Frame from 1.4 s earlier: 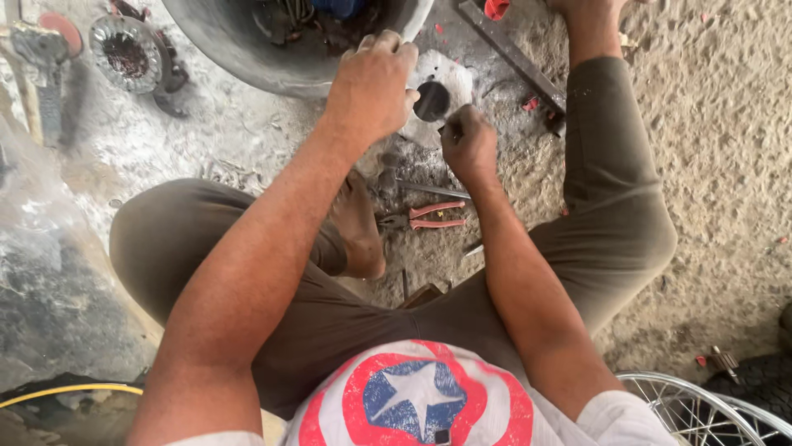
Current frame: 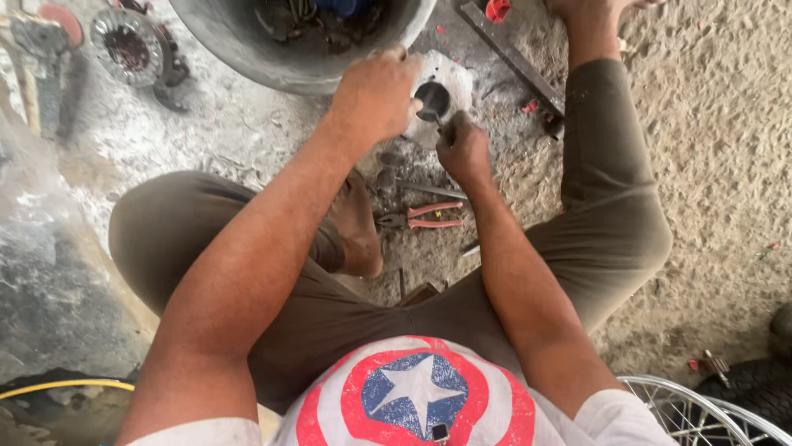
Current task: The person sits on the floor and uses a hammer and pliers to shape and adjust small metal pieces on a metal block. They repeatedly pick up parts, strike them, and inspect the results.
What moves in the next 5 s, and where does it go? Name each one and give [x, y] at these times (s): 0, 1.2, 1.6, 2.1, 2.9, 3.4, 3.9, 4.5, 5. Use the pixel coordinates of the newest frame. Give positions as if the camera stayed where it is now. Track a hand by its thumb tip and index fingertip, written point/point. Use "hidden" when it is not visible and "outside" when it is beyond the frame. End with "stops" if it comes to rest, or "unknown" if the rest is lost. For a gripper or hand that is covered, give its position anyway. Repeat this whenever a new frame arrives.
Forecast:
short thin metal piece: [439, 123] [437, 90] [439, 96] [436, 105] [446, 110] [443, 105] [443, 102] [443, 120] [443, 119]
left hand: [417, 106]/[407, 73] [403, 113]/[400, 90] [444, 108]/[451, 94] [442, 110]/[462, 55] [425, 92]/[417, 54] [420, 96]/[411, 65] [414, 99]/[407, 71] [413, 108]/[403, 78] [405, 112]/[401, 81]
right hand: [448, 123]/[452, 123] [451, 108]/[458, 112] [443, 112]/[450, 107] [442, 109]/[448, 106] [452, 124]/[455, 124] [451, 125]/[454, 122] [448, 121]/[451, 123] stops

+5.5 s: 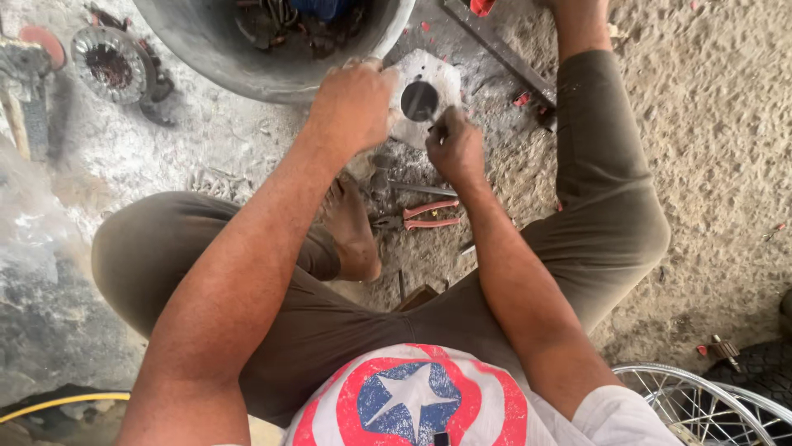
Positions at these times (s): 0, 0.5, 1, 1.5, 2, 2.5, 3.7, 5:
short thin metal piece: [432, 119] [432, 107] [426, 103] [428, 98] [428, 103] [421, 92] [425, 102] hidden
left hand: [386, 113]/[383, 86] [392, 117]/[383, 83] [381, 113]/[386, 92] [379, 119]/[384, 102] [382, 116]/[381, 90] [399, 121]/[388, 111] [389, 114]/[397, 78] [93, 131]/[74, 130]
right hand: [437, 129]/[441, 125] [444, 113]/[442, 116] [439, 121]/[443, 123] [440, 123]/[444, 122] [440, 126]/[442, 126] [437, 113]/[438, 115] [435, 114]/[437, 111] [469, 141]/[472, 138]

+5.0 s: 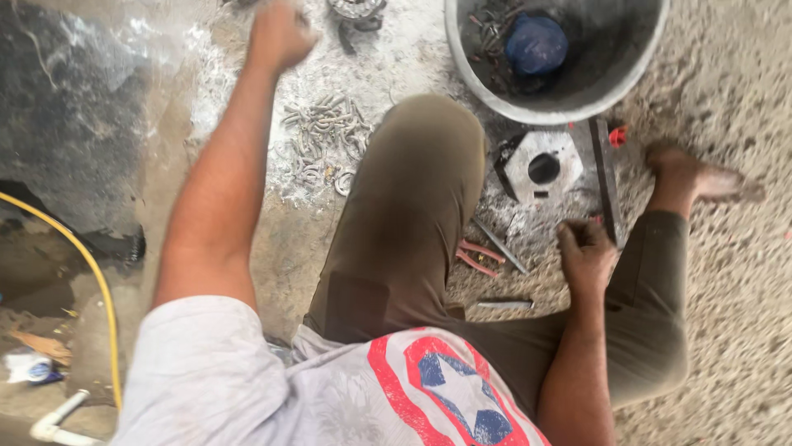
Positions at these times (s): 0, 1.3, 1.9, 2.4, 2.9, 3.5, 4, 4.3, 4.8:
small metal hammer: [488, 234] [488, 234] [488, 234] [488, 234] [488, 234] [488, 234] [501, 238] [514, 230] [550, 188]
short thin metal piece: hidden hidden hidden [412, 21] [647, 45] [556, 178] [524, 167] [527, 162] [519, 164]
left hand: [333, 23]/[318, 12] [360, 100]/[347, 97] [377, 117]/[366, 110] [408, 35]/[411, 13] [639, 48]/[644, 41] [557, 180]/[560, 179] [517, 153]/[524, 153] [522, 149]/[525, 150] [514, 154]/[519, 156]
right hand: [562, 227]/[563, 226] [540, 244]/[545, 245] [539, 239]/[542, 238] [539, 224]/[542, 223] [546, 217]/[551, 216] [497, 235]/[499, 232] [483, 234]/[491, 217] [503, 230]/[513, 231] [543, 179]/[528, 197]

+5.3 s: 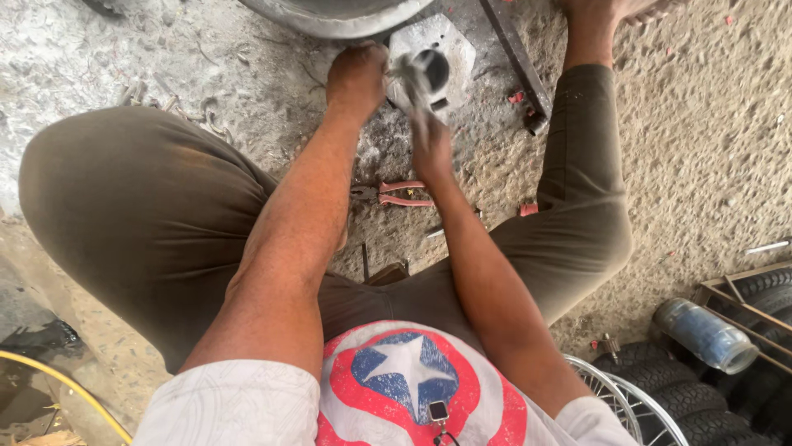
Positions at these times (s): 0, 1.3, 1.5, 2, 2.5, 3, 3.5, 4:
small metal hammer: [418, 105] [490, 102] [472, 133] [464, 126] [471, 118] [471, 109] [448, 99] [449, 100]
left hand: [387, 58]/[388, 62] [384, 66]/[387, 63] [381, 70]/[389, 65] [384, 70]/[388, 66] [383, 60]/[387, 64] [382, 64]/[389, 65] [381, 73]/[385, 66] [383, 75]/[384, 67]
right hand: [421, 94]/[407, 111] [463, 92]/[450, 114] [461, 115]/[451, 91] [443, 95]/[437, 100] [444, 95]/[432, 125] [448, 88]/[438, 113] [437, 82]/[426, 108] [434, 84]/[423, 103]

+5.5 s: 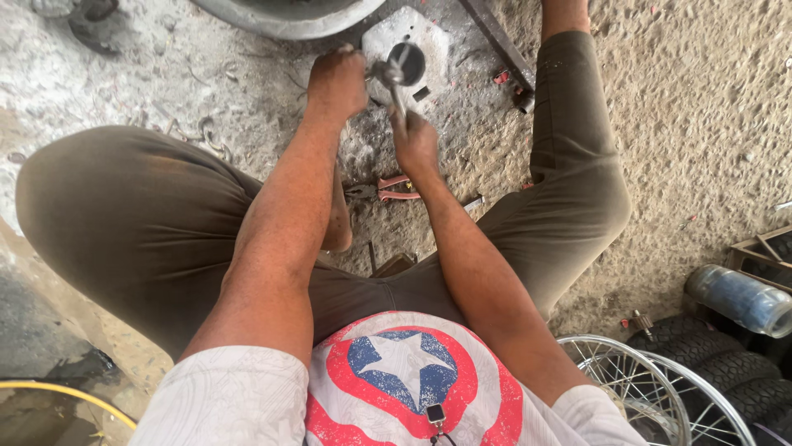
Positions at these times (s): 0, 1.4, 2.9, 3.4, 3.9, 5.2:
small metal hammer: [397, 99] [391, 151] [385, 136] stops
short thin metal piece: [370, 74] [377, 73] [406, 74] [412, 87] [413, 72] [414, 73]
left hand: [357, 75]/[359, 67] [380, 75]/[376, 70] [387, 55]/[381, 45] [389, 63]/[391, 36] [389, 61]/[386, 37] [383, 57]/[378, 49]
right hand: [392, 83]/[389, 110] [377, 138]/[393, 139] [408, 78]/[416, 76] [410, 79]/[414, 75] [413, 77]/[420, 78] [415, 82]/[417, 81]

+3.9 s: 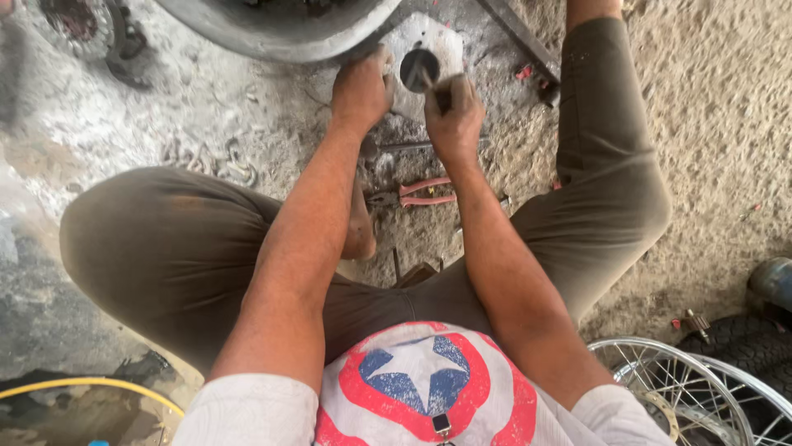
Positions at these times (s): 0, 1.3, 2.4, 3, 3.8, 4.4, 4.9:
short thin metal piece: [427, 78] [428, 79] [426, 89] [424, 80] [433, 92] [424, 96] [424, 84]
left hand: [402, 70]/[397, 45] [396, 65]/[390, 58] [395, 67]/[390, 62] [394, 67]/[389, 60] [393, 72]/[388, 60] [394, 71]/[389, 61] [406, 80]/[414, 52]

